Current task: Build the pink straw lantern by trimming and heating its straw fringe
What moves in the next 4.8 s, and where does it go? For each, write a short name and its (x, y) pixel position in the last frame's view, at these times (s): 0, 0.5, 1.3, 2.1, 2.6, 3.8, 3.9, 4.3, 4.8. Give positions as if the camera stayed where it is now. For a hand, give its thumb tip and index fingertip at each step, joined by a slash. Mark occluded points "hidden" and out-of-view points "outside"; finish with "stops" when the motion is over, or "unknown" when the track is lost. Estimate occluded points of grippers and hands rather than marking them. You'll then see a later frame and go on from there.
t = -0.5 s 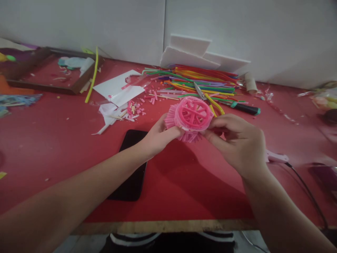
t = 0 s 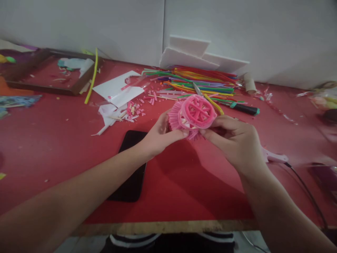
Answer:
pink fringed straw lantern: (193, 116) (190, 114) (194, 111) (191, 115) (185, 116) (192, 126) (190, 128) (186, 125) (176, 110)
long flexible pink strip: hidden hidden hidden hidden hidden (206, 84) (196, 92) (221, 91) (242, 154)
left hand: (192, 133)/(186, 113) (189, 129)/(173, 110) (185, 125)/(180, 112) (185, 133)/(176, 114) (187, 134)/(177, 112) (177, 122)/(176, 117) unknown
right hand: (201, 130)/(200, 128) (201, 131)/(199, 136) (203, 127)/(201, 130) (202, 120)/(201, 122) (195, 130)/(195, 130) (213, 117)/(208, 111) (210, 117)/(205, 112) (209, 118)/(208, 123) (207, 123)/(210, 127)

